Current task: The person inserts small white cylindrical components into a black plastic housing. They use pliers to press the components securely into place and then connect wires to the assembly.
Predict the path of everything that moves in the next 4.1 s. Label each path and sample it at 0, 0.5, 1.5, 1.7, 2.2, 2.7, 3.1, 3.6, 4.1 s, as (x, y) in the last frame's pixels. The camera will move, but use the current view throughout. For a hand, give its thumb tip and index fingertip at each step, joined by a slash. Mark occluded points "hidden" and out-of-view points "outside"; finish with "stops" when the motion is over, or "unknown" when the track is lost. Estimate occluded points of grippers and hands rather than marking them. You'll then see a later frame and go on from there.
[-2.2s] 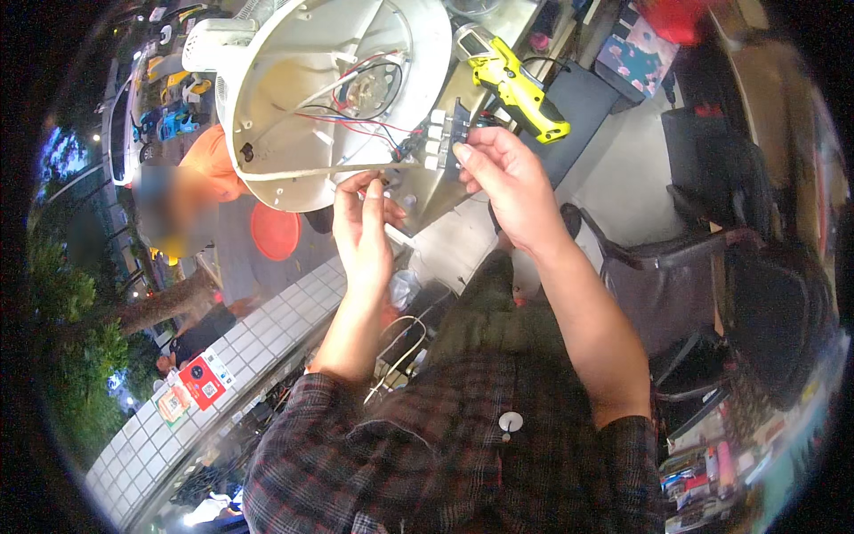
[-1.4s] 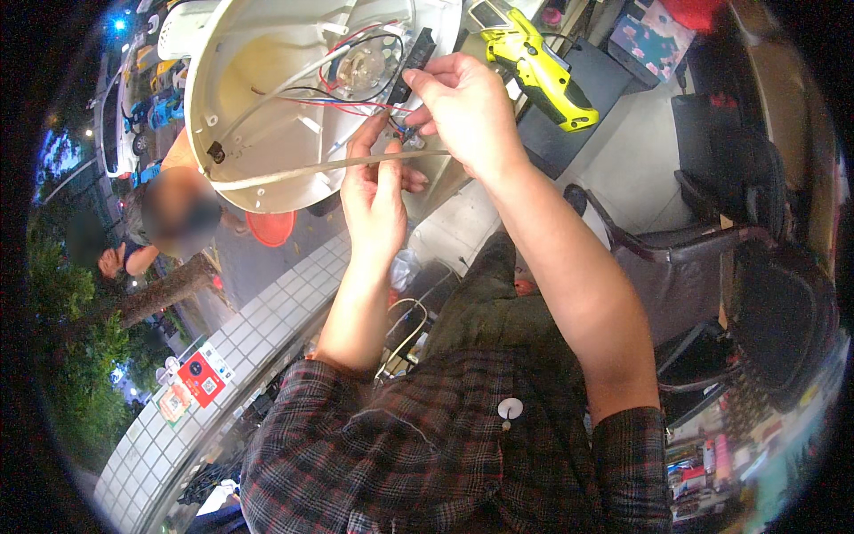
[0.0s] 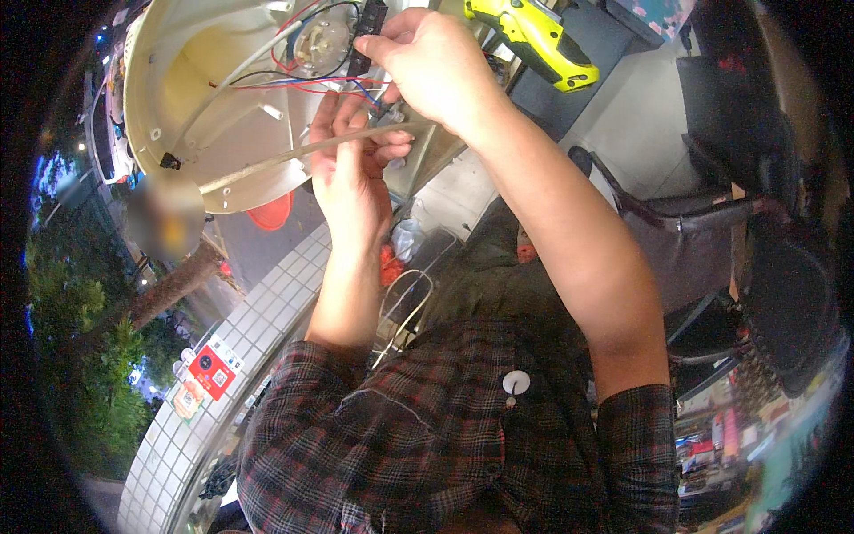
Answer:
left hand: (353, 123)/(334, 96) (239, 218)/(180, 209) (223, 174)/(191, 162) (222, 180)/(197, 166) (223, 187)/(207, 168) (211, 178)/(192, 162) (211, 181)/(197, 166) (216, 182)/(202, 163) (231, 167)/(217, 148)
right hand: (358, 43)/(374, 54) (360, 50)/(381, 58) (361, 45)/(380, 53) (367, 35)/(381, 44) (366, 31)/(380, 41) (367, 31)/(382, 42) (359, 49)/(384, 41) (358, 52)/(375, 51) (372, 28)/(388, 49)

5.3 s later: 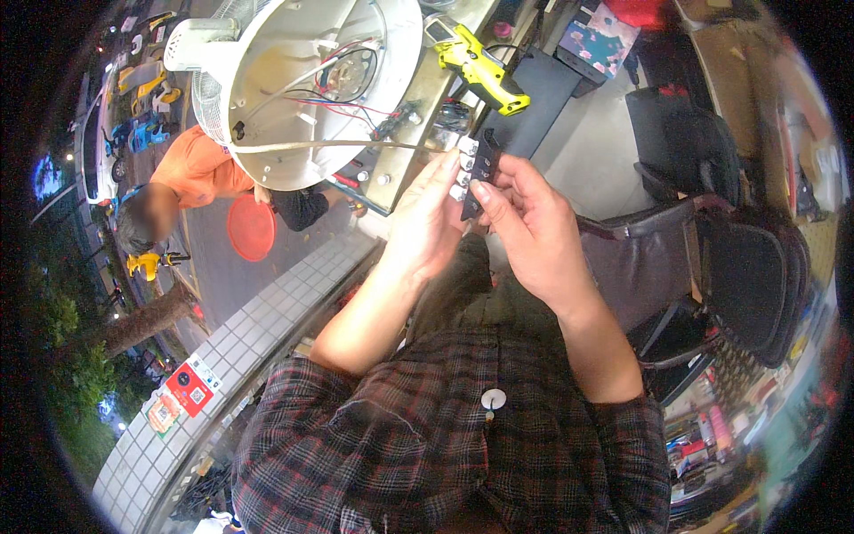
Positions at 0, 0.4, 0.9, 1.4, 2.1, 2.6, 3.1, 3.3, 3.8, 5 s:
black switch block with four white push buttons: (476, 174) (496, 187) (506, 198) (500, 198) (500, 182) (500, 233) (507, 252) (504, 254) (497, 276) (499, 258)
left hand: (444, 158)/(469, 148) (467, 180)/(480, 166) (481, 201)/(484, 185) (470, 198)/(482, 188) (498, 225)/(470, 157) (488, 260)/(488, 205) (488, 275)/(497, 218) (484, 278)/(494, 220) (473, 292)/(485, 243) (480, 278)/(479, 224)
right hand: (482, 187)/(480, 169) (500, 205)/(501, 182) (509, 212)/(507, 186) (505, 212)/(504, 195) (496, 202)/(505, 188) (504, 252)/(514, 203) (509, 273)/(521, 235) (507, 279)/(518, 241) (515, 297)/(523, 259) (510, 282)/(503, 228)

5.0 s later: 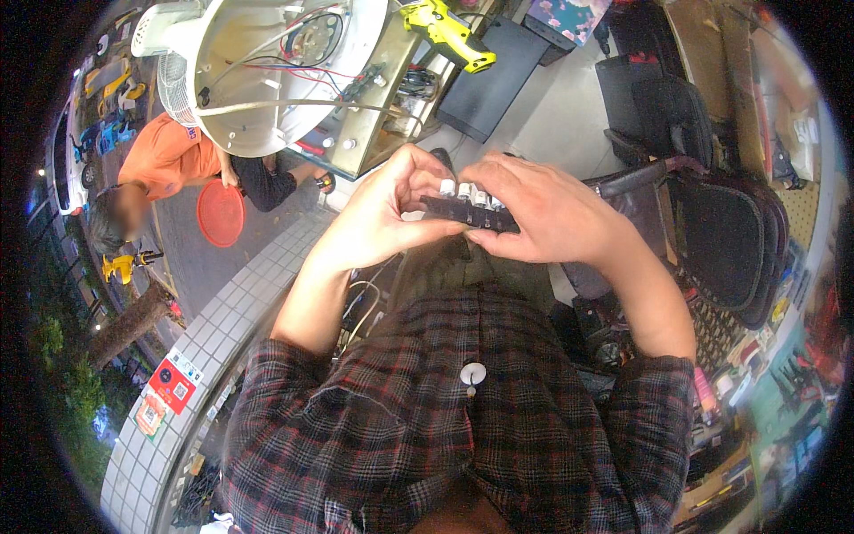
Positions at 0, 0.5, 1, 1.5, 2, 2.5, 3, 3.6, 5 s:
black switch block with four white push buttons: (470, 210) (474, 206) (473, 225) (465, 226) (454, 189) (448, 145) (436, 144) (421, 137) (397, 90)
left hand: (451, 232)/(447, 178) (448, 222)/(447, 187) (443, 247)/(434, 221) (440, 246)/(433, 221) (426, 222)/(418, 198) (425, 193)/(412, 167) (431, 159)/(419, 133) (427, 149)/(416, 121) (369, 133)/(356, 114)
right hand: (481, 233)/(472, 178) (478, 235)/(474, 180) (479, 246)/(474, 209) (465, 246)/(473, 213) (463, 214)/(466, 135) (464, 153)/(450, 137) (453, 149)/(435, 125) (442, 144)/(422, 118) (402, 96)/(403, 98)

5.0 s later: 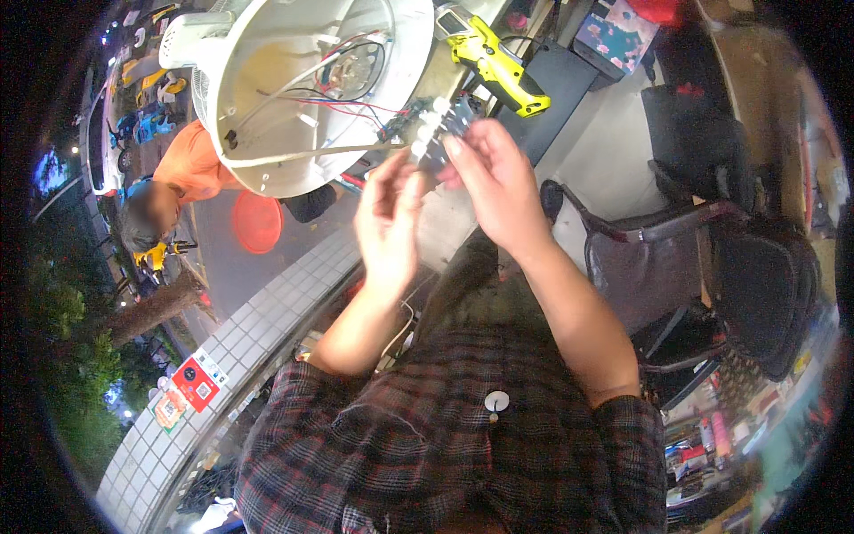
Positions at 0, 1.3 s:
black switch block with four white push buttons: (442, 133) (379, 72)
left hand: (411, 178)/(398, 154) (395, 180)/(379, 155)
right hand: (447, 142)/(448, 141) (373, 79)/(388, 84)

